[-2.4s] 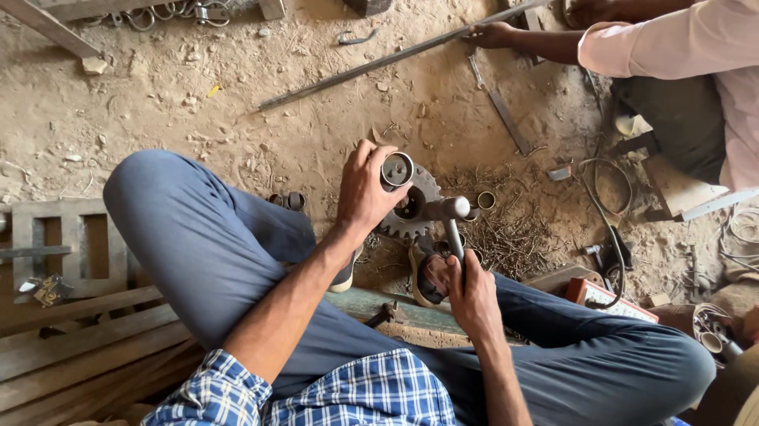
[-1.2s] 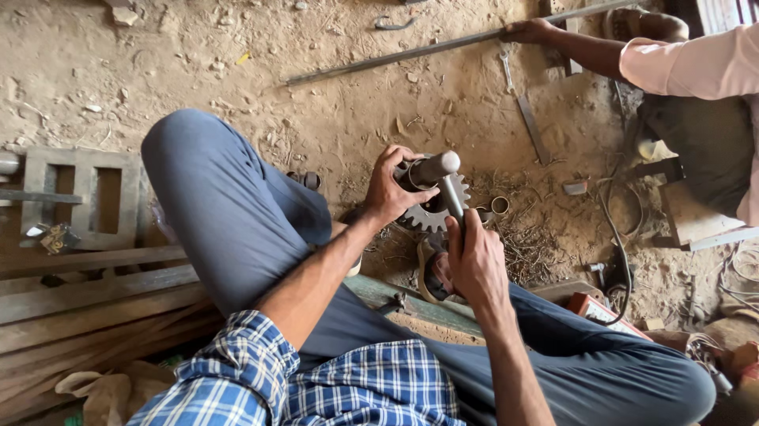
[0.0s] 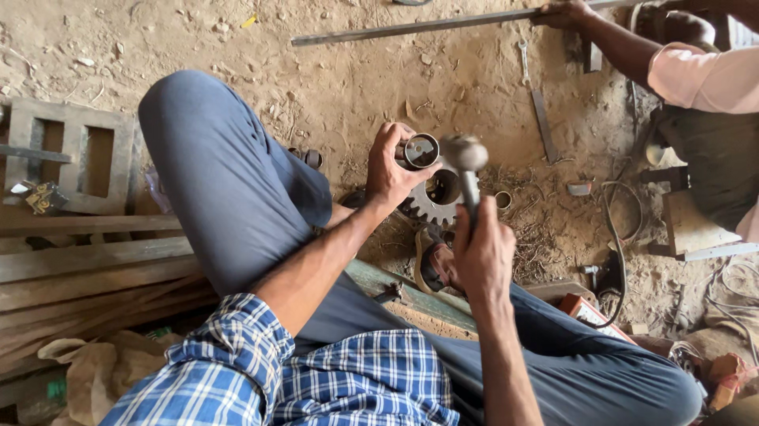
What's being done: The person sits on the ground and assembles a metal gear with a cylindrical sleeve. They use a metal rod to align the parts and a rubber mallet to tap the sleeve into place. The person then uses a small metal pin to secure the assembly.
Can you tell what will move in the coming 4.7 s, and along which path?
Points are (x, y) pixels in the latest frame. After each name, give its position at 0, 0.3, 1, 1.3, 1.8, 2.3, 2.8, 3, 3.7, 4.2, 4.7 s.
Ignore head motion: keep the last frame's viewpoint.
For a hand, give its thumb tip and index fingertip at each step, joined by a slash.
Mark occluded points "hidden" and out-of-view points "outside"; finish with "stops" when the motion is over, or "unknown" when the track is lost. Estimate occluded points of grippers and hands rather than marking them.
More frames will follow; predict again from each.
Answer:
ball-peen hammer: (468, 175) (503, 167) (510, 149) (478, 155) (477, 146) (468, 154) (451, 168) (446, 179) (451, 209) stops
cylindrical metal sleeve: (420, 151) (428, 155) (434, 163) (433, 162) (439, 165) (443, 164) (430, 164) (427, 164) (311, 162) hidden hidden
left hand: (440, 164)/(413, 138) (440, 172)/(426, 138) (440, 186)/(439, 145) (442, 186)/(441, 146) (442, 190)/(444, 148) (442, 189)/(437, 148) (443, 187)/(436, 149) (440, 190)/(441, 147) (333, 144)/(280, 147) (413, 135)/(426, 146) (381, 170)/(373, 169)
right hand: (467, 205)/(473, 218) (491, 208)/(497, 218) (493, 196)/(499, 202) (480, 197)/(491, 210) (480, 187)/(494, 192) (468, 197)/(482, 193) (457, 209)/(471, 211) (455, 218)/(466, 221) (452, 248)/(460, 255) (455, 250)/(473, 235) (461, 261)/(472, 244)

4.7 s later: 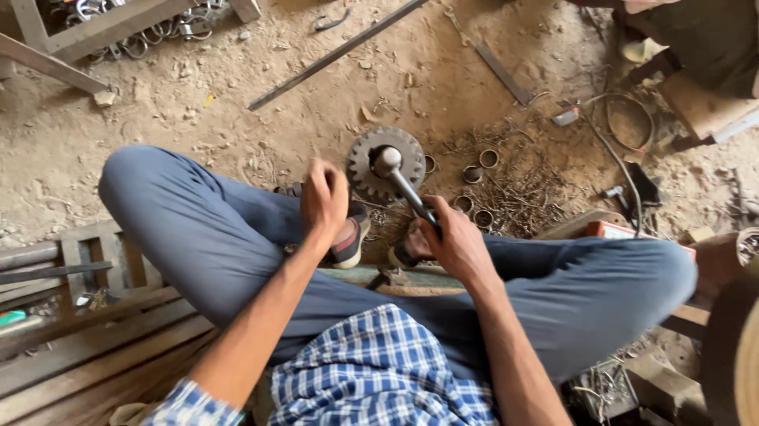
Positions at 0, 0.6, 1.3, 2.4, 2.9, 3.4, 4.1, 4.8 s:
ball-peen hammer: (400, 179) (405, 180) (392, 179) (392, 179) (392, 179) (392, 179) (378, 186) (374, 151)
long twisted metal strip: hidden hidden hidden hidden (441, 171) (451, 138) (332, 180) (330, 170)
left hand: (337, 173)/(332, 175) (372, 277)/(369, 263) (379, 267)/(370, 262) (208, 178)/(199, 163) unknown
right hand: (419, 222)/(426, 204) (425, 231)/(433, 202) (466, 195)/(464, 192) (425, 172)/(433, 164) (429, 177)/(440, 169) (444, 138)/(440, 131) (378, 217)/(385, 181) (379, 201)/(375, 166)

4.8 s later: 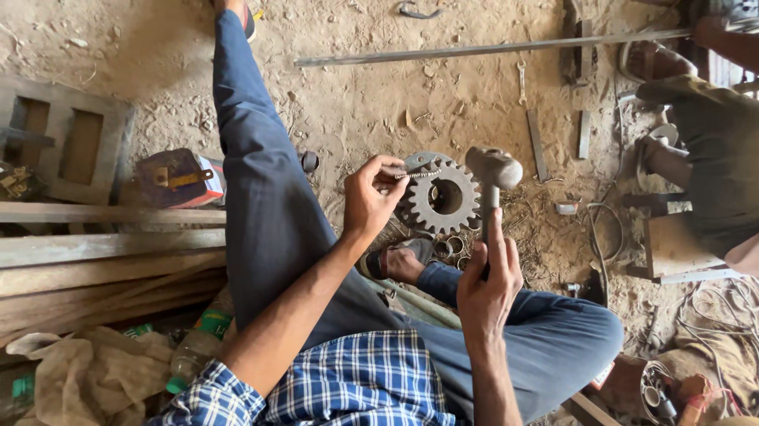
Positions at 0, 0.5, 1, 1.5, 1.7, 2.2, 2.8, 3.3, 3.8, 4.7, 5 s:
ball-peen hammer: (492, 189) (507, 185) (501, 192) (504, 184) (495, 188) (496, 178) (463, 189) (478, 174) (472, 182) (490, 175) (471, 180)
left hand: (406, 178)/(402, 165) (406, 180)/(404, 172) (411, 182)/(409, 177) (410, 187)/(408, 182) (414, 188)/(412, 183) (418, 189)/(414, 181) (413, 189)/(413, 182) (412, 183)/(405, 172) (416, 184)/(405, 171) (412, 180)/(408, 177) (413, 181)/(409, 177)
right hand: (482, 242)/(498, 209) (498, 242)/(513, 208) (492, 249)/(507, 215) (494, 245)/(509, 212) (490, 249)/(502, 210) (494, 240)/(504, 203) (468, 252)/(473, 209) (484, 246)/(493, 201) (479, 252)/(487, 208) (493, 241)/(502, 202) (474, 241)/(477, 201)

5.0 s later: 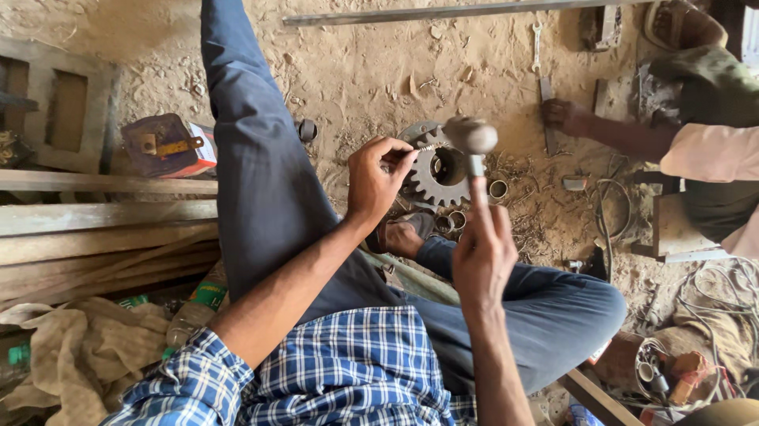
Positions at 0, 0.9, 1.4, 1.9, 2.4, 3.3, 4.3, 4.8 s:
ball-peen hammer: (473, 155) (492, 160) (457, 147) (483, 138) (473, 149) (480, 185) stops
long twisted metal strip: (425, 149) (421, 140) (417, 147) (411, 145) (410, 147) (418, 134) hidden hidden
left hand: (412, 156)/(408, 152) (409, 147)/(404, 147) (409, 155)/(404, 153) (402, 149)/(396, 149) (402, 149)/(398, 136) (419, 130)/(425, 119) (407, 136)/(402, 119) (402, 151)/(395, 125)
right hand: (475, 218)/(479, 176) (490, 219)/(504, 183) (468, 209)/(471, 165) (481, 203)/(497, 166) (482, 206)/(489, 168) (474, 238)/(488, 209) (478, 231)/(494, 204) (473, 235)/(494, 207)

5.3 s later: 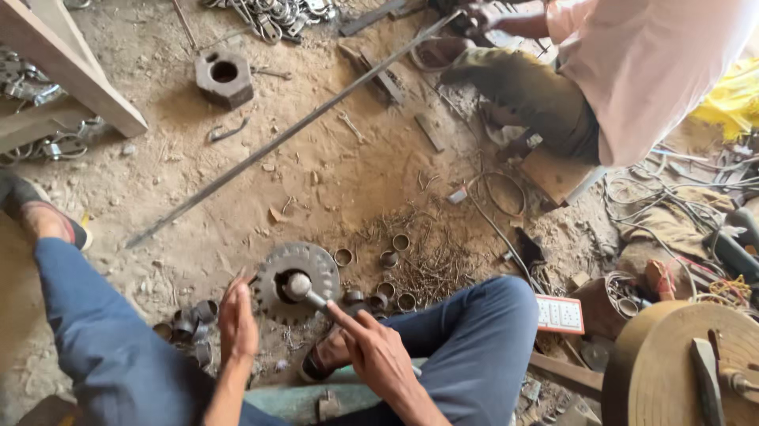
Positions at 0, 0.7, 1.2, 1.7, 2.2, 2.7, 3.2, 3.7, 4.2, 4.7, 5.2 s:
ball-peen hammer: (312, 297) (358, 297) (400, 321) (382, 336) (346, 309) (330, 293) (290, 290) (297, 281) (291, 276) (289, 276) (285, 283)
short twisted metal strip: hidden hidden hidden hidden (249, 241) (275, 287) (277, 280) (284, 283) (277, 287) stops
left hand: (241, 288)/(248, 276) (289, 264)/(284, 259) (299, 264)/(300, 252) (297, 270)/(301, 261) (254, 242)/(249, 235) (274, 304)/(273, 291) (271, 296)/(262, 289) (279, 300)/(266, 292) (272, 301)/(263, 299) (265, 300)/(264, 296) (270, 299)/(272, 296)
right hand: (347, 337)/(332, 302) (372, 327)/(367, 303) (396, 343)/(390, 321) (385, 337)/(379, 313) (370, 344)/(361, 312) (354, 332)/(344, 302) (321, 327)/(307, 297) (325, 324)/(313, 296) (323, 318)/(308, 287) (319, 320)/(305, 289) (319, 314)/(303, 285)

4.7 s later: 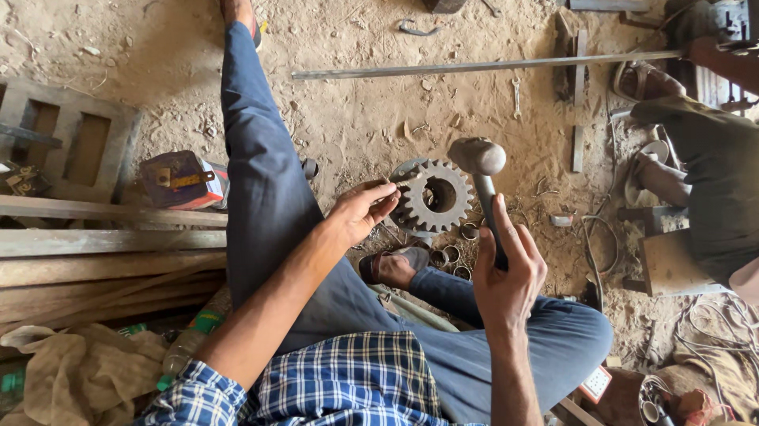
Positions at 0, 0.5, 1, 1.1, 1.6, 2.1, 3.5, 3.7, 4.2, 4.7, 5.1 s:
ball-peen hammer: (482, 175) (440, 182) (486, 175) (491, 181) (466, 179) (443, 187) (454, 195) stops
short twisted metal strip: (407, 182) (406, 186) (407, 184) (407, 184) (418, 180) (413, 186) (430, 204) (437, 205) (442, 198) (443, 192) (440, 191)
left hand: (389, 187)/(388, 183) (393, 189)/(393, 188) (396, 189)/(388, 186) (396, 188)/(389, 185) (400, 190)/(394, 187) (400, 189)/(395, 184) (428, 216)/(435, 195) (434, 213)/(441, 193) (442, 210)/(447, 185) (438, 205)/(442, 182) (441, 208)/(442, 181)
right hand: (487, 229)/(500, 194) (457, 227)/(463, 194) (486, 232)/(502, 198) (486, 234)/(503, 201) (470, 232)/(481, 198) (459, 240)/(460, 200) (449, 224)/(472, 197) (455, 217)/(450, 213) (456, 225)/(462, 209) (451, 220)/(462, 206) (451, 220)/(460, 207)

